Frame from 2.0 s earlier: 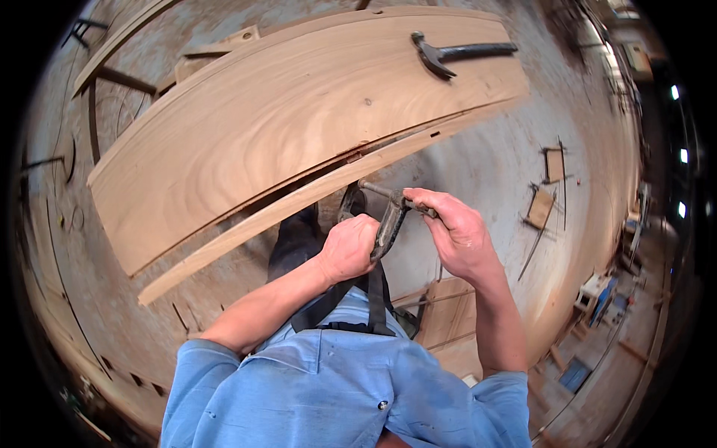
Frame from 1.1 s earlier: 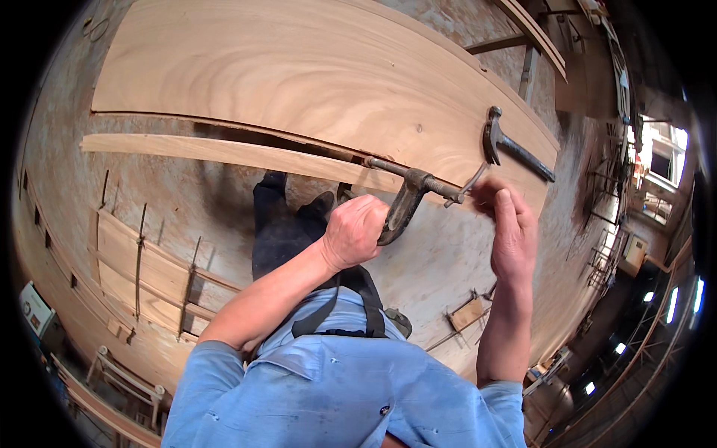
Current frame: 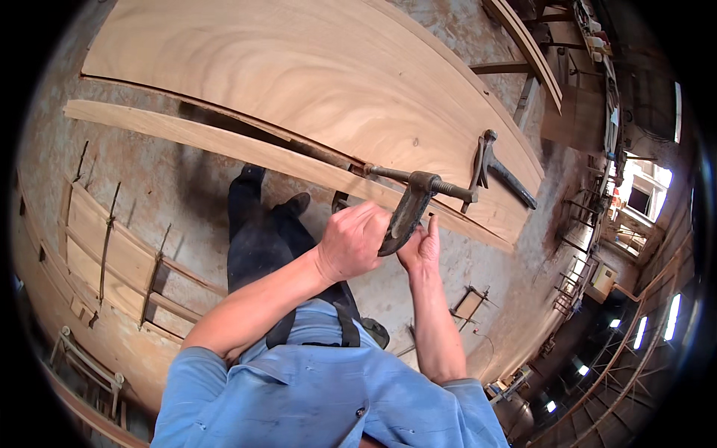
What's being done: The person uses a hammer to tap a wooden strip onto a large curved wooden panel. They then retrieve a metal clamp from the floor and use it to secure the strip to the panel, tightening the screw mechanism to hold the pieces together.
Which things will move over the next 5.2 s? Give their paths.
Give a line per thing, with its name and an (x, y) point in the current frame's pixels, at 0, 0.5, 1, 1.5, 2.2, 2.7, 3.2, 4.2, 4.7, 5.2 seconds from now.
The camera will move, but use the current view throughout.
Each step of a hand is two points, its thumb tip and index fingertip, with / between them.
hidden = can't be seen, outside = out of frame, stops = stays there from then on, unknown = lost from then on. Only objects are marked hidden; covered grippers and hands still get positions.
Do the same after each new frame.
metal C-clamp: (410, 208) (405, 212) (404, 214) (407, 234) (399, 213) (410, 220) (410, 224) (420, 224) (425, 226) (423, 229)
long narrow wooden strip: (308, 169) (301, 170) (298, 176) (297, 181) (283, 180) (283, 180) (283, 180) (308, 186) (315, 185) (312, 191)
left hand: (387, 233)/(387, 222) (375, 234)/(387, 221) (377, 234)/(388, 223) (382, 251)/(388, 239) (374, 237)/(384, 220) (380, 243)/(383, 227) (383, 241)/(384, 232) (396, 240)/(395, 235) stops
right hand: (432, 213)/(414, 209) (436, 204)/(415, 190) (436, 211)/(414, 192) (436, 213)/(416, 198) (434, 205)/(424, 212) (419, 37)/(430, 39) (411, 39)/(423, 43) (430, 214)/(429, 198) (402, 199)/(403, 176) (391, 202)/(398, 178)

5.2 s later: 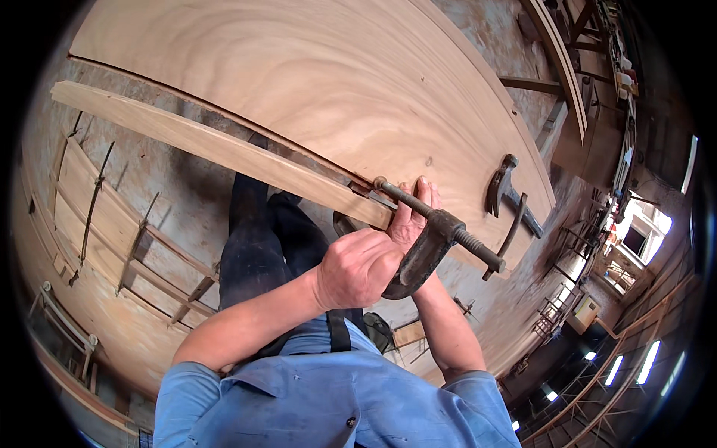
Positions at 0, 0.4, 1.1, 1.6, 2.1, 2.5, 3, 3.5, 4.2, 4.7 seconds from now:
right hand: (394, 208)/(406, 183) (446, 227)/(456, 180) (448, 225)/(461, 198) (450, 239)/(470, 211) (472, 263)/(508, 184) (438, 312)/(436, 291) (466, 339)/(462, 302) (490, 281)/(500, 233) (494, 273)/(481, 261) (439, 254)/(478, 268)

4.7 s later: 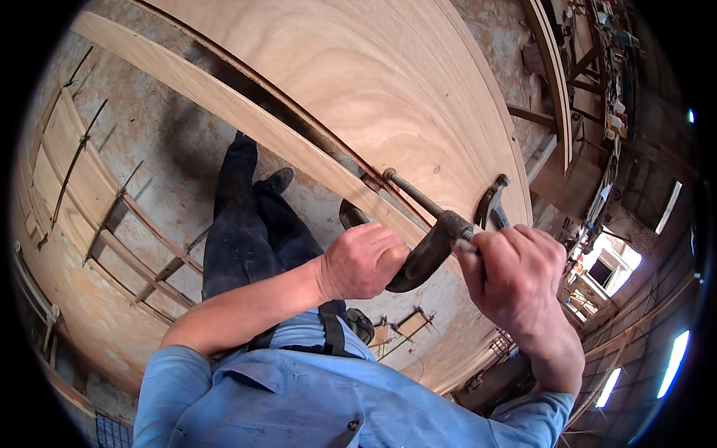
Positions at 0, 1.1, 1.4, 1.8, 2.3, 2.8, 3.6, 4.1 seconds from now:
metal C-clamp: (431, 251) (426, 253) (427, 255) (417, 254) (416, 250) (414, 251) stops
right hand: (458, 248)/(490, 262) (479, 252)/(500, 233) (459, 259)/(487, 247) (561, 266)/(515, 276) (520, 235)/(508, 210) (461, 270)/(482, 232) (482, 237)/(472, 237) (458, 276)/(475, 256)

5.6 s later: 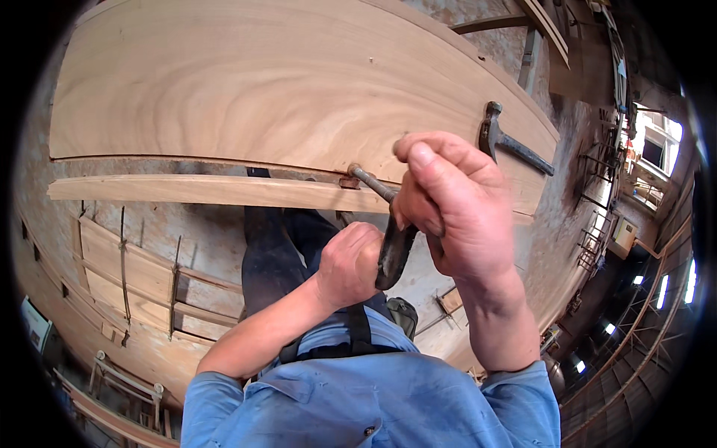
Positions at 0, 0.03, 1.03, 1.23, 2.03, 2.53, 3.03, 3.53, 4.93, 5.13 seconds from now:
metal C-clamp: (395, 244) (395, 245) (381, 230) stops
claw hammer with black handle: (513, 146) (513, 146) (513, 146) (504, 144) (508, 154) (467, 300) (461, 277) (462, 290) (414, 305) (412, 309)
long narrow wooden strip: (303, 195) (303, 195) (308, 196) (308, 196) (313, 202) (318, 197) (325, 195) (310, 195) (319, 195) (321, 193)
left hand: (390, 254)/(390, 236) (388, 257)/(388, 236) (243, 184)/(239, 161) (241, 186)/(237, 158) (217, 192)/(223, 170) (199, 174)/(220, 168) (207, 181)/(234, 175) (202, 185)/(228, 172) (286, 205)/(317, 186) (284, 203)/(315, 184)
right hand: (414, 143)/(390, 150) (413, 144)/(389, 150) (516, 120)/(511, 110) (513, 134)/(525, 119) (507, 180)/(516, 166) (496, 274)/(489, 273) (496, 247)/(492, 246) (483, 248)/(480, 250) (443, 253)/(436, 253) (436, 251)/(432, 253)

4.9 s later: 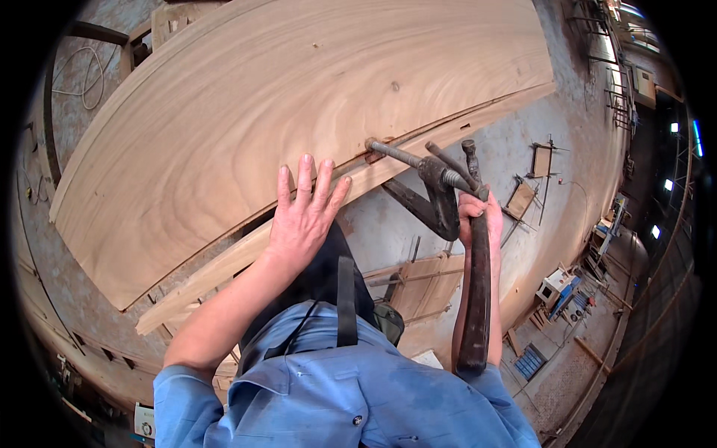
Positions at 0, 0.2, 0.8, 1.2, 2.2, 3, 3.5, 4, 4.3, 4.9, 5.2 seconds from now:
metal C-clamp: (439, 196) (439, 196) (439, 196) (439, 196) (438, 198) (437, 192) (444, 179) (447, 162) (440, 182) (440, 180) (449, 172)
claw hammer with black handle: (478, 241) (478, 245) (491, 220) (465, 53) (447, 30) stops
left hand: (326, 209)/(343, 179) (324, 208)/(341, 177) (322, 204)/(339, 174) (325, 206)/(341, 176) (425, 197)/(415, 175) (424, 195)/(419, 181) (424, 193)/(418, 180) (422, 193)/(418, 182) (425, 193)/(420, 183) stops
right hand: (485, 180)/(478, 184) (478, 181)/(475, 187) (507, 170)/(500, 176) (475, 99)/(488, 100) (406, 169)/(417, 140) (438, 273)/(438, 212) (465, 169)/(441, 143) (492, 218)/(494, 143) (454, 164)/(457, 107) (479, 203)/(448, 212) (484, 163)/(456, 113)

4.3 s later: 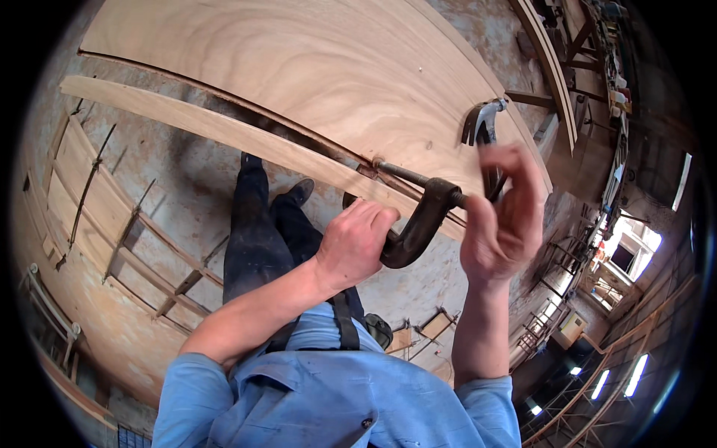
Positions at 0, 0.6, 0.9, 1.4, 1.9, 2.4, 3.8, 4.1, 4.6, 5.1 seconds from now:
metal C-clamp: (425, 221) (424, 221) (430, 225) (432, 226) (434, 221) (430, 217) (431, 222) (402, 217) (379, 220) (389, 175)
left hand: (381, 235)/(391, 221) (381, 233)/(388, 223) (386, 232)/(391, 225) (385, 234)/(390, 225) (387, 229)/(390, 225) (387, 228)/(391, 223) (381, 228)/(388, 223) (378, 228)/(386, 220) (364, 208)/(365, 202) (344, 189)/(344, 180)
right hand: (470, 197)/(505, 162) (453, 250)/(433, 232) (468, 233)/(486, 176) (495, 220)/(500, 203) (463, 280)/(484, 250) (456, 256)/(438, 237) (458, 281)/(467, 265) (481, 256)/(493, 222) (431, 195)/(436, 177) (423, 251)/(436, 239)

